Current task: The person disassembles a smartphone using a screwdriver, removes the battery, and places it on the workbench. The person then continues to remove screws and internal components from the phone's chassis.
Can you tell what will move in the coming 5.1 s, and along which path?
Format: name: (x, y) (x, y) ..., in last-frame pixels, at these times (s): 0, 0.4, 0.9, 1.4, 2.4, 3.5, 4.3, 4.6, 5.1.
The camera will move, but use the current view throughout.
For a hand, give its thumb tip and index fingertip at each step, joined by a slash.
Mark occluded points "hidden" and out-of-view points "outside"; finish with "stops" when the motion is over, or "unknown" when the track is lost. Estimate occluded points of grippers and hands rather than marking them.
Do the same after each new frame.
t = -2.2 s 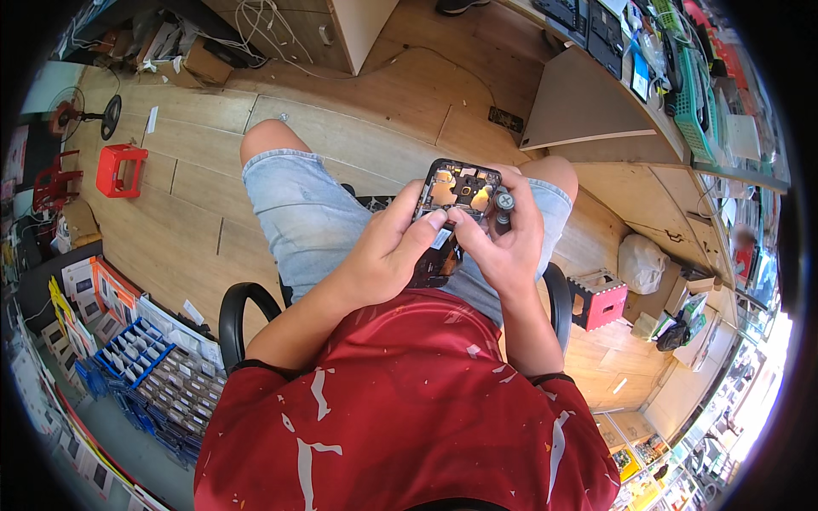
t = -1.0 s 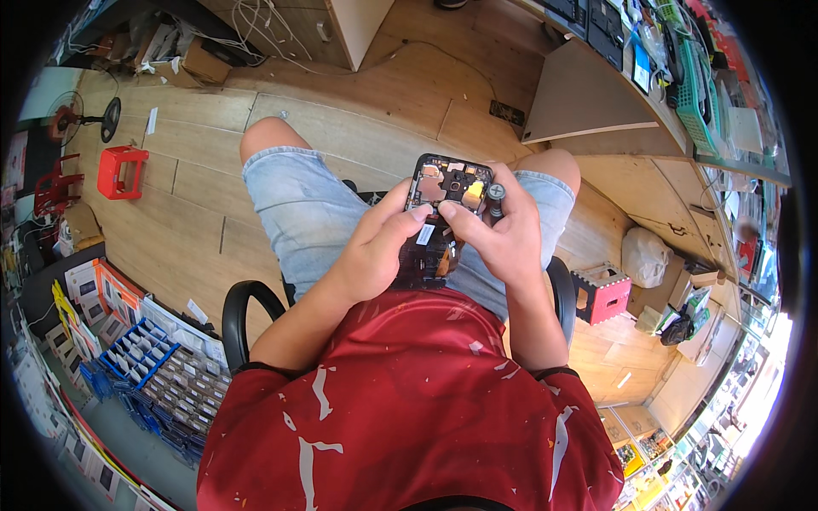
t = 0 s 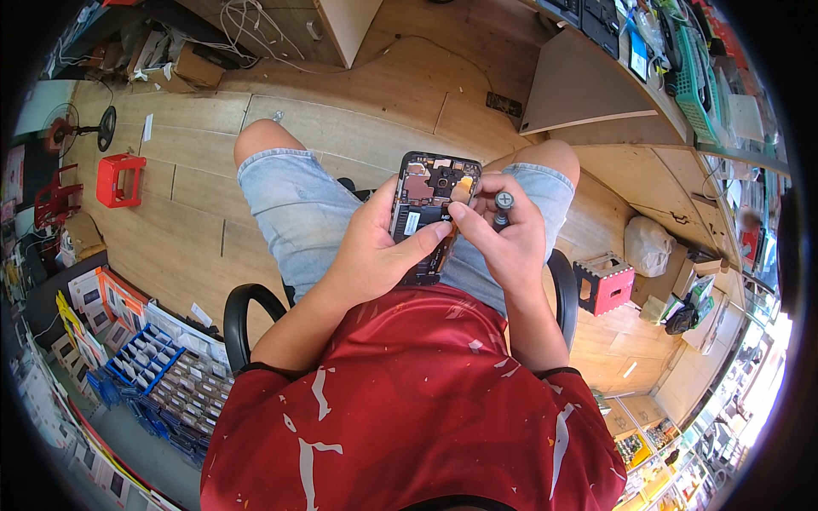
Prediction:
opened black smartphone: (429, 218) (431, 218) (432, 219) (440, 227) (436, 229) (427, 242) (430, 234) stops
precision screwdriver: (502, 211) (499, 208) (499, 207) (499, 197) (486, 198) (621, 32) (623, 29) (619, 27) (641, 21)
left hand: (441, 226)/(441, 184) (442, 224)/(443, 183) (426, 213)/(442, 186) (431, 219)/(446, 197) (428, 225)/(445, 203) (420, 228)/(445, 201) (423, 220)/(450, 195) stops
right hand: (450, 211)/(468, 197) (450, 209)/(467, 199) (451, 207)/(465, 191) (441, 212)/(475, 153) (446, 214)/(466, 177) (613, 34)/(611, 19) (609, 35)/(618, 29) (610, 32)/(617, 26) (630, 21)/(640, 15)

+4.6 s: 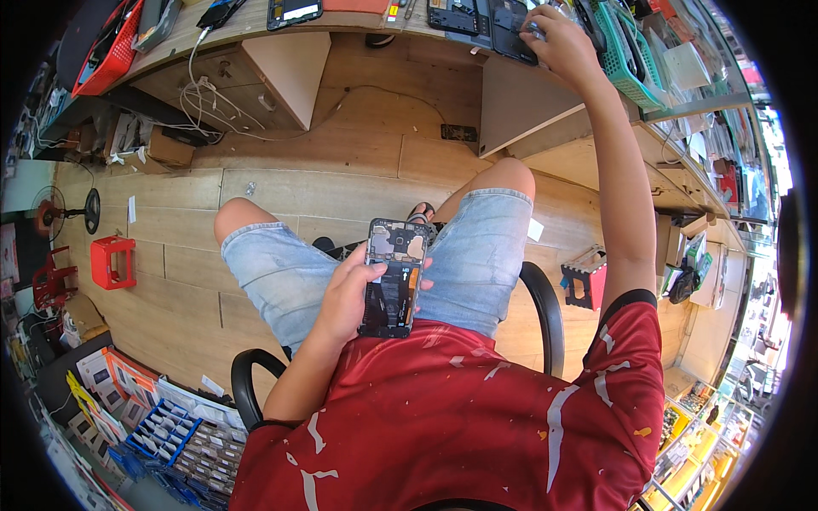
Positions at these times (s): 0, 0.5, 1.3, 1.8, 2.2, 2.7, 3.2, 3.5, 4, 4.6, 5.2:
precision screwdriver: (536, 29) (555, 15) (541, 25) (536, 26) (546, 11) (592, 30) (519, 215) (445, 296) (461, 293) (465, 260) (463, 249)
black plastic motherboard cover: (509, 14) (509, 14) (509, 14) (507, 10) (512, 4) (521, 8) (406, 188) (374, 242) (385, 244) (392, 246) (398, 241)
left hand: (382, 265)/(405, 238) (381, 264)/(403, 238) (380, 262)/(402, 237) (380, 262)/(402, 237) (380, 260)/(404, 235) (375, 257)/(401, 232) (361, 250)/(407, 227) (334, 241)/(401, 227) (360, 242)/(393, 222) (363, 241)/(398, 232) (378, 246)/(401, 234)
right hand: (528, 38)/(534, 29) (545, 20)/(553, 10) (543, 36)/(525, 12) (534, 30)/(522, 13) (539, 14)/(537, 2) (563, 24)/(551, 21) (464, 206)/(464, 186) (452, 262)/(427, 234) (433, 259)/(428, 231) (421, 254)/(430, 231) (428, 250)/(439, 226)

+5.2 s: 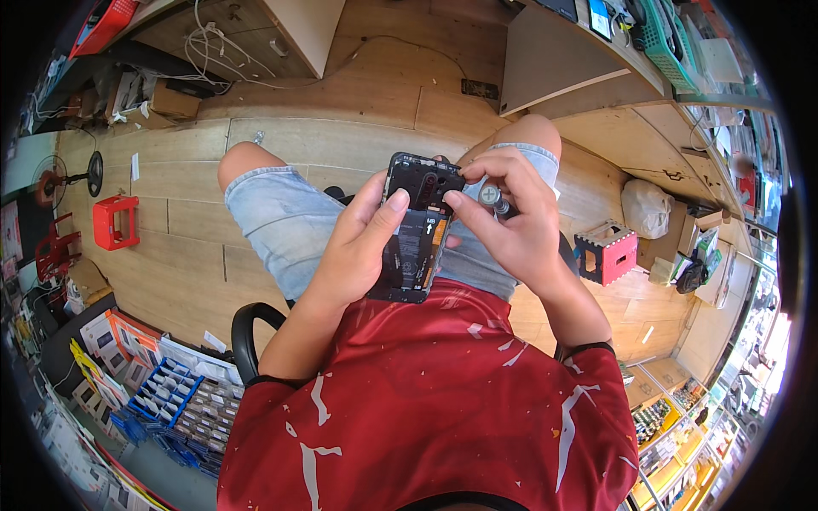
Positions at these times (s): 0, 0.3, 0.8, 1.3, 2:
opened black smartphone: (412, 229) (411, 228) (410, 230) (414, 247) (419, 253)
black plastic motherboard cover: (424, 184) (423, 181) (422, 184) (428, 211) (427, 212)
left hand: (401, 189)/(425, 178) (398, 189)/(424, 178) (399, 192)/(422, 179) (407, 202)/(427, 205) (431, 224)/(433, 205)
right hand: (455, 198)/(470, 172) (453, 198)/(469, 174) (454, 196)/(468, 170) (449, 209)/(459, 198) (447, 203)/(458, 199)

